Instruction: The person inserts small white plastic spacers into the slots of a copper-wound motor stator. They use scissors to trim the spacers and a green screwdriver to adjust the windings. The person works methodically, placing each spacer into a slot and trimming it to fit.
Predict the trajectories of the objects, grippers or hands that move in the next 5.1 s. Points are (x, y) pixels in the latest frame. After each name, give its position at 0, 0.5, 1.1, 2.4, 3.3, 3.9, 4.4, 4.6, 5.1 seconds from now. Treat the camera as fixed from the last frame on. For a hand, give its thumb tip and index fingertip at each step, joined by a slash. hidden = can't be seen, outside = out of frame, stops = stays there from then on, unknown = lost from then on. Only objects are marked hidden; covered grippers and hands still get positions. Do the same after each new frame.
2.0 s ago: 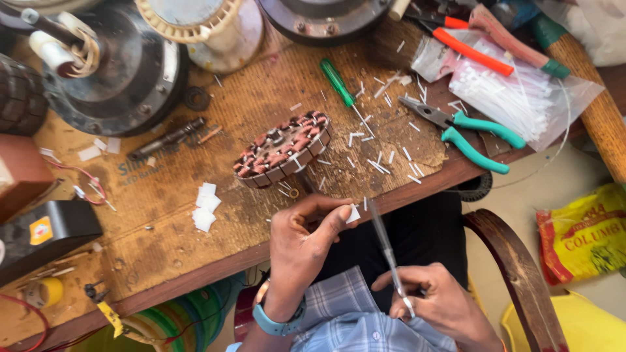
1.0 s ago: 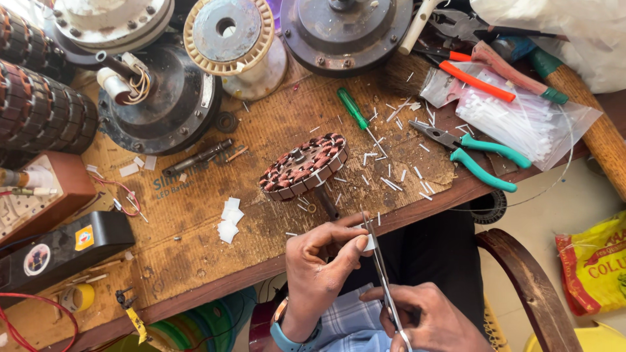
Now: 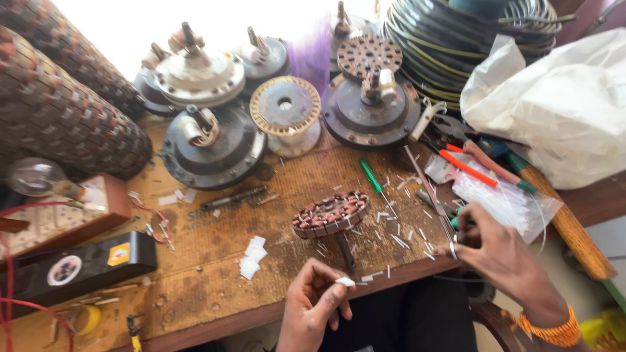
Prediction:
metal scissors: (435, 203) (407, 208) stops
small white plastic spacer: (345, 283) (365, 287) hidden hidden hidden (368, 292) (366, 277) (368, 278) (364, 276)
left hand: (343, 286)/(340, 284) (359, 287)/(355, 283) (352, 285)/(349, 284) (377, 312)/(370, 309) (389, 310)/(379, 308) (363, 291)/(354, 293) (364, 278)/(360, 271) (370, 279)/(364, 274) (359, 280)/(356, 274)
right hand: (445, 251)/(462, 228) (402, 249)/(399, 217) (363, 287)/(363, 281) (380, 314)/(388, 306) (393, 320)/(403, 311) (370, 295)/(369, 282) (373, 271)/(366, 269) (382, 280)/(374, 275) (365, 277)/(367, 265)

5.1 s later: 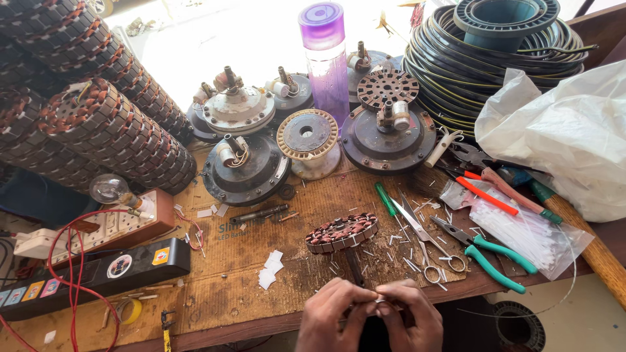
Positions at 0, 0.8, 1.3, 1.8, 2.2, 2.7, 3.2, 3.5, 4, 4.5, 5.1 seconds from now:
copper-wound stator on shaft: (341, 234) (341, 234) (341, 234) (341, 234) (341, 234) (341, 234) (341, 234) (341, 234) (341, 234) (350, 252) (349, 255)
small white plastic spacer: (379, 300) hidden hidden hidden hidden hidden hidden (385, 331) (428, 319) (431, 313) (363, 275)
left hand: (372, 303)/(369, 297) (375, 322)/(367, 321) (361, 313)/(357, 312) (375, 288)/(367, 287) (351, 285)/(345, 285) (358, 333)/(351, 335) (361, 338)/(343, 337) (333, 340)/(326, 291) (333, 279)/(335, 229) (353, 266)/(357, 217) (356, 277)/(353, 220)
right hand: (381, 302)/(384, 290) (387, 337)/(384, 325) (384, 323)/(370, 315) (383, 294)/(382, 284) (359, 296)/(362, 288) (383, 329)/(371, 333) (359, 341)/(355, 339) (397, 326)/(393, 326) (437, 323)/(428, 303) (432, 314)/(435, 309) (366, 274)/(371, 271)

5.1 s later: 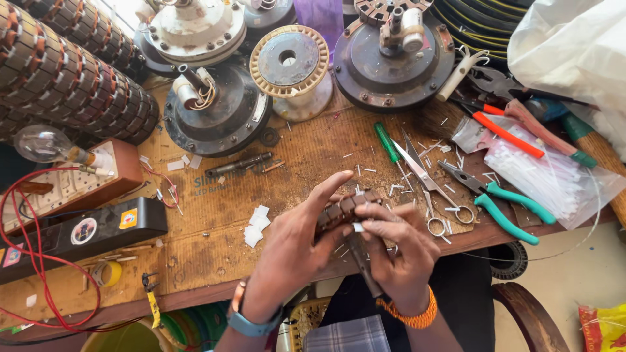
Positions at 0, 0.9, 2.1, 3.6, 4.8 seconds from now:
copper-wound stator on shaft: (342, 210) (349, 209) (360, 212) (369, 220) (373, 200)
small white plastic spacer: (358, 227) (366, 210) (378, 220) (376, 230) (389, 204)
left hand: (350, 231)/(347, 168) (363, 223)/(360, 189) (368, 227)/(374, 196) (369, 237)/(375, 200) (381, 215)/(368, 197)
right hand: (362, 225)/(368, 224) (375, 207)/(380, 203) (390, 220)/(389, 213) (400, 247)/(382, 229) (406, 222)/(393, 204)

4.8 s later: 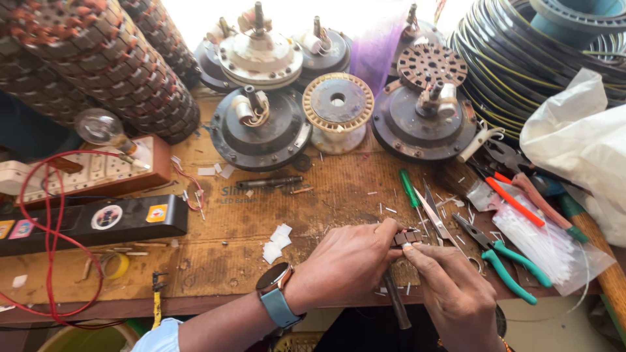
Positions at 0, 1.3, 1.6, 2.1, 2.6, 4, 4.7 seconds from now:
copper-wound stator on shaft: (396, 240) (368, 263) (367, 271) (366, 276) (371, 277) (370, 283) (372, 220)
small white plastic spacer: (407, 246) (372, 271) (374, 283) (370, 295) (375, 298) (379, 303) hidden
left hand: (400, 255)/(389, 236) (374, 284)/(370, 242) (376, 288)/(363, 254) (377, 300)/(358, 260) (375, 301)/(357, 266) (372, 311)/(363, 278) (369, 236)/(381, 209)
right hand: (420, 266)/(413, 247) (379, 277)/(385, 243) (379, 291)/(387, 255) (371, 296)/(382, 261) (373, 298)/(387, 262) (378, 302)/(382, 269) (441, 265)/(463, 243)

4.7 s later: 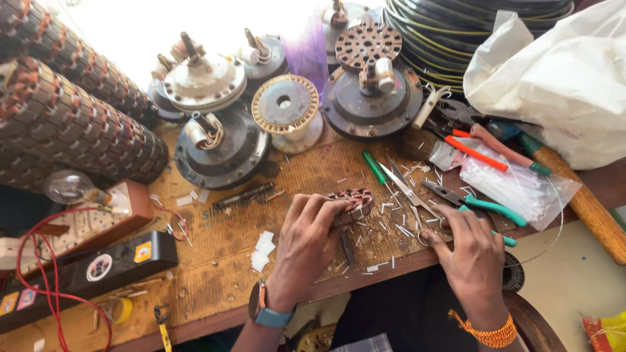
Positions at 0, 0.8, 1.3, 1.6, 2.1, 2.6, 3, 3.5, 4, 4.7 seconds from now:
metal scissors: (414, 198) (451, 237) (467, 289) (459, 321) (396, 331) (384, 334) (378, 324) (400, 321) (382, 332) (378, 332)
small white plastic spacer: hidden (270, 238) (302, 258) (323, 273) (366, 301) (368, 301) (362, 298) (362, 292) (363, 295) (359, 297)
left hand: (345, 224)/(347, 196) (270, 247)/(272, 228) (252, 230)/(247, 217) (265, 246)/(264, 237) (354, 298)/(360, 292) (363, 297)/(365, 293) (356, 295)/(359, 295) (355, 291)/(353, 286) (357, 293)/(360, 289) (352, 293)/(354, 294)
right hand: (426, 232)/(442, 206) (479, 282)/(491, 236) (465, 323)/(462, 296) outside/(422, 341) outside outside outside outside/(379, 349) outside outside

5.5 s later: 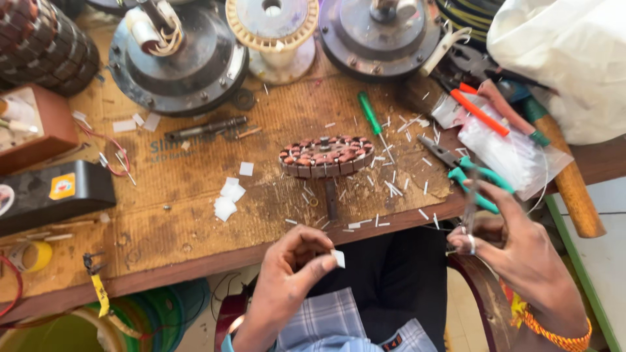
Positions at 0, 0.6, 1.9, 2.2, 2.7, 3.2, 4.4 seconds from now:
metal scissors: (469, 210) (414, 165) stops
small white plastic spacer: (338, 258) (355, 257) (337, 236) (335, 233) (333, 229) (332, 225) hidden
left hand: (332, 261)/(330, 249) (343, 262)/(342, 256) (329, 236)/(327, 233) (331, 228)/(331, 220) (347, 228)/(345, 221) (321, 226)/(323, 226) (330, 241)/(323, 237)
right hand: (453, 238)/(470, 186) (362, 263)/(364, 244) (338, 236)/(339, 226) (338, 219)/(341, 214) (350, 224)/(354, 209) (336, 227)/(340, 218) (333, 242)/(332, 233)

